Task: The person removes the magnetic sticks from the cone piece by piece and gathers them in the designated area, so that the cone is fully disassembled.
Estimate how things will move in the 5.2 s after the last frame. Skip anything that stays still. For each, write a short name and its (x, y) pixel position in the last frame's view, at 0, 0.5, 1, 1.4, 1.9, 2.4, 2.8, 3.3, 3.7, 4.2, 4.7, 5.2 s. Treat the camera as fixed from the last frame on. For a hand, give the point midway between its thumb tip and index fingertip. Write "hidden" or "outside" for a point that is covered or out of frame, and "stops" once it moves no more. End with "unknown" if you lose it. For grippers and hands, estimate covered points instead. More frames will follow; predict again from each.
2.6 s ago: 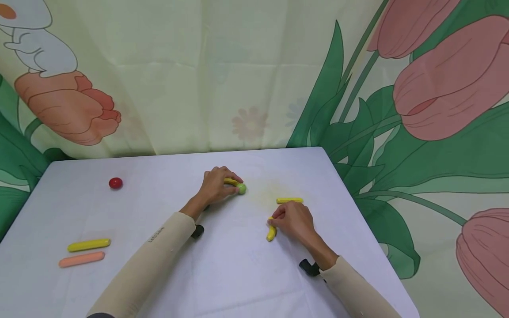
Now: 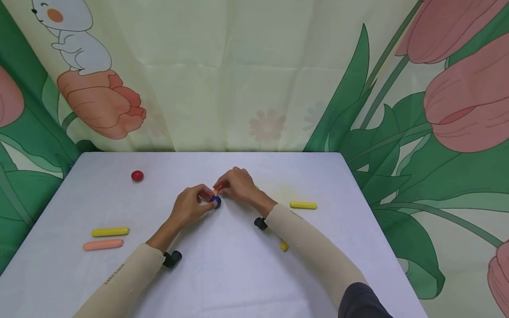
blue magnetic ball: (216, 201) (216, 202) (204, 201) (171, 184) (158, 176) (153, 174) stops
pink curved magnetic stick: (218, 188) (217, 190) (217, 190) (217, 190) (217, 190) (217, 190) (217, 191) (220, 188) (220, 188) (221, 187) (221, 188) (228, 193)
left hand: (216, 201) (216, 201) (204, 200) (172, 183) (159, 175) (153, 173) (154, 172) (171, 172) (212, 182) (226, 184) (227, 185) (236, 195)
right hand: (218, 192) (216, 190) (217, 190) (218, 190) (218, 189) (218, 189) (219, 190) (227, 182) (235, 178) (234, 180) (234, 179) (239, 178)

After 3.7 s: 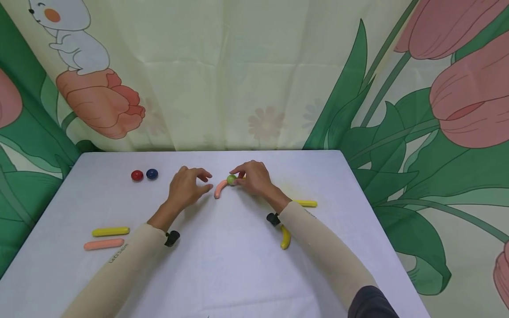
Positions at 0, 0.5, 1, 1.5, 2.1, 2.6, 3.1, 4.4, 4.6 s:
pink curved magnetic stick: (220, 187) (221, 187) (221, 187) (228, 192) (232, 206) (257, 226) (269, 238) (271, 242) (271, 242)
left hand: (212, 182) (226, 183) (227, 184) (236, 195) (231, 206) (256, 219) (268, 230) (238, 182) (238, 184)
right hand: (234, 178) (234, 179) (234, 179) (239, 178) (239, 178) (239, 179) (239, 180) (250, 183) (249, 183)

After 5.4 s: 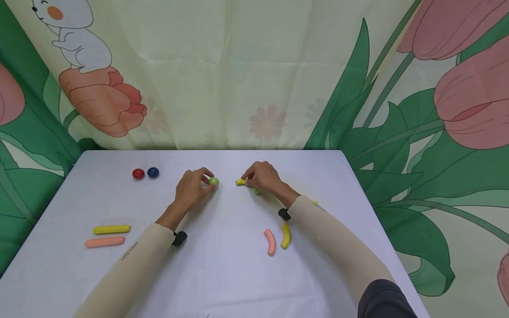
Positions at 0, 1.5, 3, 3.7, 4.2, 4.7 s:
green magnetic ball: (214, 182) (167, 170) stops
yellow curved magnetic stick: (243, 182) (243, 183) (246, 187) (240, 191) (248, 224) (261, 244)
left hand: (215, 181) (167, 168) (241, 188) (238, 191) (248, 221) (260, 240)
right hand: (246, 181) (246, 182) (258, 194) stops

